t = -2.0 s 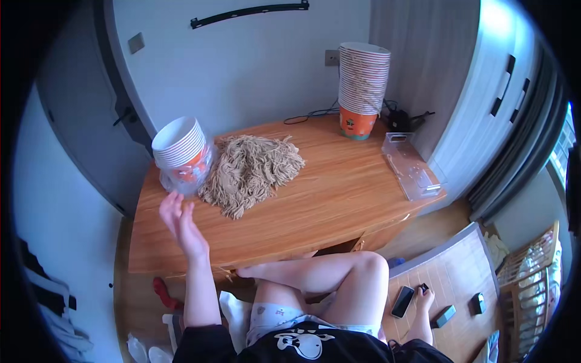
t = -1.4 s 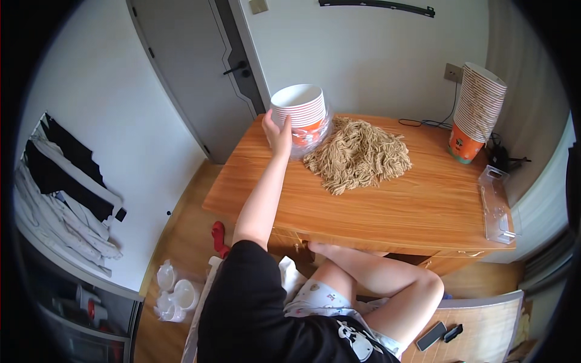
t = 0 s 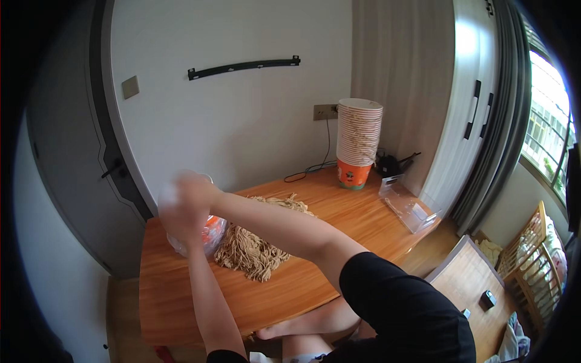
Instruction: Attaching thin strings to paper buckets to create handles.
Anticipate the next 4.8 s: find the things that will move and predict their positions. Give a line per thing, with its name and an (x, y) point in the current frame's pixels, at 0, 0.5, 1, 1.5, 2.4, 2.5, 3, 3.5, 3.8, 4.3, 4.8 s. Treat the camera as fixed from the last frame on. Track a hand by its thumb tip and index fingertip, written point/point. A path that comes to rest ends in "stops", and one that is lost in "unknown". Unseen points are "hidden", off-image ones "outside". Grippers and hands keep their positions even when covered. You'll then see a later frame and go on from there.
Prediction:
orange paper bucket: (192, 198) (185, 197) (199, 172) (306, 232) (326, 255) (326, 255) (326, 254) (324, 253) (325, 253) (332, 252) (326, 253)
left hand: (199, 203)/(164, 198) (206, 205)/(163, 205) (195, 208)/(157, 213) (311, 270)/(275, 222) (322, 287)/(302, 243) (321, 289)/(302, 242) (313, 293)/(296, 237) (308, 290)/(295, 238) (308, 289)/(295, 238) (322, 288)/(303, 239) (307, 262)/(286, 226)
right hand: (174, 198)/(171, 184) (187, 209)/(191, 207) (242, 168)/(236, 164) (343, 254)/(339, 249) (337, 221)/(335, 217) (339, 222)/(336, 219) (349, 218)/(340, 223) (342, 225)/(337, 226) (343, 227)/(341, 227) (408, 190)/(408, 189) (413, 186)/(414, 186)

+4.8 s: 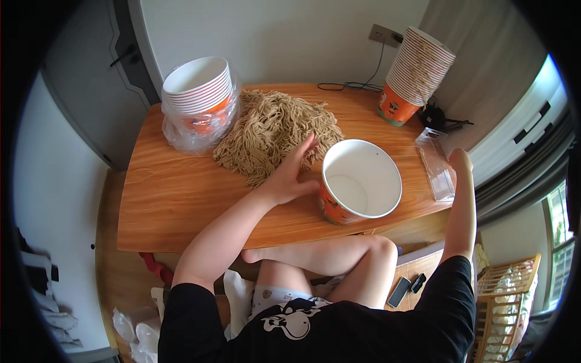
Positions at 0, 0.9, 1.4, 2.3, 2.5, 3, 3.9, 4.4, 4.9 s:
thin tan string: hidden (305, 102) (322, 88) (380, 253) (356, 263) (324, 275) (322, 261) (327, 264) (324, 268)
left hand: (323, 185)/(311, 135) (268, 134)/(255, 114) (266, 134)/(255, 116) (374, 293)/(376, 269) (322, 262)/(341, 247) (309, 251)/(314, 265) (317, 263)/(321, 269) (324, 268)/(322, 264) (322, 268)/(321, 265)
right hand: (451, 156)/(451, 156) (304, 103)/(305, 100) (327, 84)/(327, 84) (366, 272)/(376, 239) (331, 293)/(344, 260) (309, 314)/(307, 284) (327, 262)/(330, 259) (328, 263)/(336, 264) (322, 270)/(331, 264)

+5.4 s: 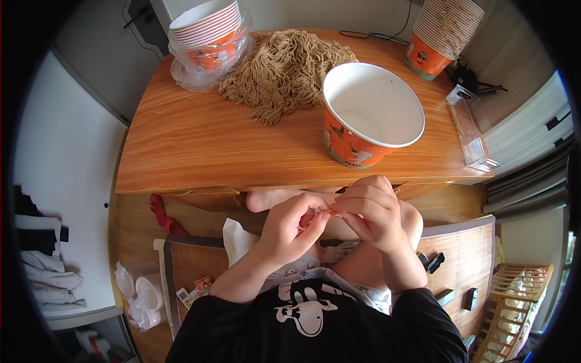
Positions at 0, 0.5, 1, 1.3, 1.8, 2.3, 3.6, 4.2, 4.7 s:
thin tan string: (328, 211) (331, 208) (331, 157) (335, 147) (336, 144) (340, 143) (352, 163) (343, 168) (345, 169)
left hand: (327, 214)/(324, 210) (326, 212)/(324, 205) (338, 153)/(334, 150) (342, 142)/(336, 141) (343, 138)/(337, 139) (347, 139)/(341, 140) (351, 159)/(356, 159) (341, 164)/(342, 160) (339, 170)/(345, 161)
right hand: (336, 215)/(337, 205) (337, 208)/(337, 200) (391, 136)/(398, 132) (382, 118)/(385, 116) (369, 126)/(363, 122) (363, 132)/(361, 130) (337, 186)/(361, 177) (343, 190)/(345, 184) (339, 187)/(346, 182)

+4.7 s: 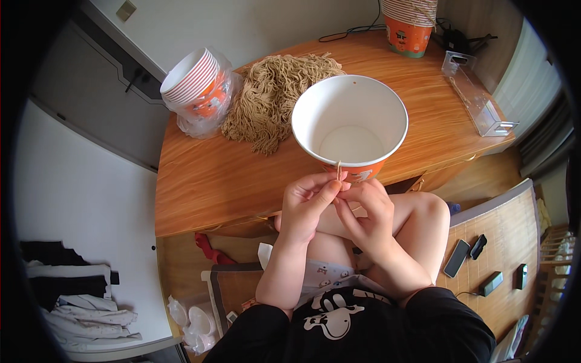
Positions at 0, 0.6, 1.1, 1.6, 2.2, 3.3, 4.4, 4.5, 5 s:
orange paper bucket: (350, 127) (350, 128) (347, 128) (339, 129) (326, 132) (325, 131) (338, 131) (339, 132) (349, 132)
thin tan string: (340, 181) (338, 182) (337, 185) (336, 174) (335, 174) (334, 171) (349, 177) (349, 178) (358, 181)
left hand: (333, 184)/(339, 174) (331, 183)/(336, 174) (331, 184)/(333, 177) (334, 180)/(328, 176) (335, 184)/(332, 177) (332, 179)/(324, 174) (340, 184)/(339, 177) (340, 185)/(342, 175) (347, 185)/(356, 174)
right hand: (339, 200)/(343, 194) (346, 191)/(348, 183) (343, 189)/(344, 183) (346, 187)/(339, 176) (335, 178)/(333, 170) (345, 177)/(335, 168) (354, 183)/(354, 180) (357, 184)/(358, 182) (359, 189)/(361, 184)

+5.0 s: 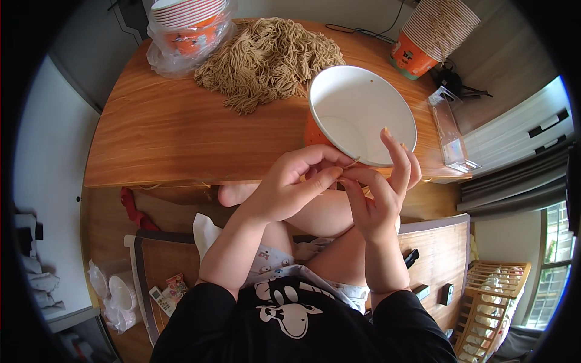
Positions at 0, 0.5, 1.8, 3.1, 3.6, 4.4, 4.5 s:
thin tan string: (346, 169) (349, 158) (345, 157) (347, 164) (345, 161) (350, 170) (351, 169)
left hand: (337, 170)/(346, 162) (339, 163)/(340, 157) (336, 167)/(341, 157) (331, 173)/(334, 168) (338, 172)/(336, 165) (342, 176)/(349, 165) (343, 174)/(351, 165)
right hand: (342, 177)/(348, 173) (353, 165)/(361, 160) (349, 164)/(352, 153) (354, 170)/(353, 159) (352, 173)/(349, 161) (348, 180)/(353, 175) (347, 180)/(355, 175)

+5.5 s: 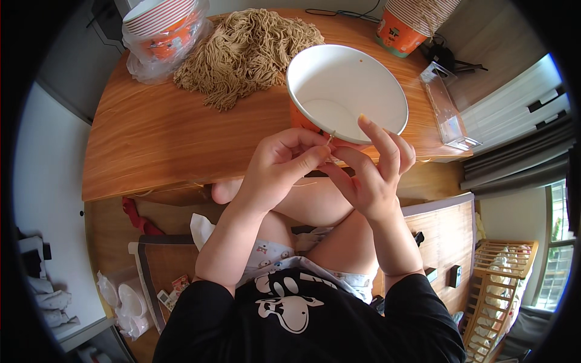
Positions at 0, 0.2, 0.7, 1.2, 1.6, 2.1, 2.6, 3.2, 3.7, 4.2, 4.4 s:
thin tan string: (330, 152) (328, 155) (329, 150) (329, 144) (321, 143) (332, 139) (325, 141) stops
right hand: (324, 161)/(338, 153) (323, 166)/(337, 156) (333, 156)/(341, 157) (328, 156)/(338, 150) (324, 154)/(327, 135) (343, 146)/(345, 135) (339, 153)/(331, 137) (336, 152)/(333, 138) (336, 149)/(335, 140) (337, 149)/(335, 136) (338, 149)/(332, 135)

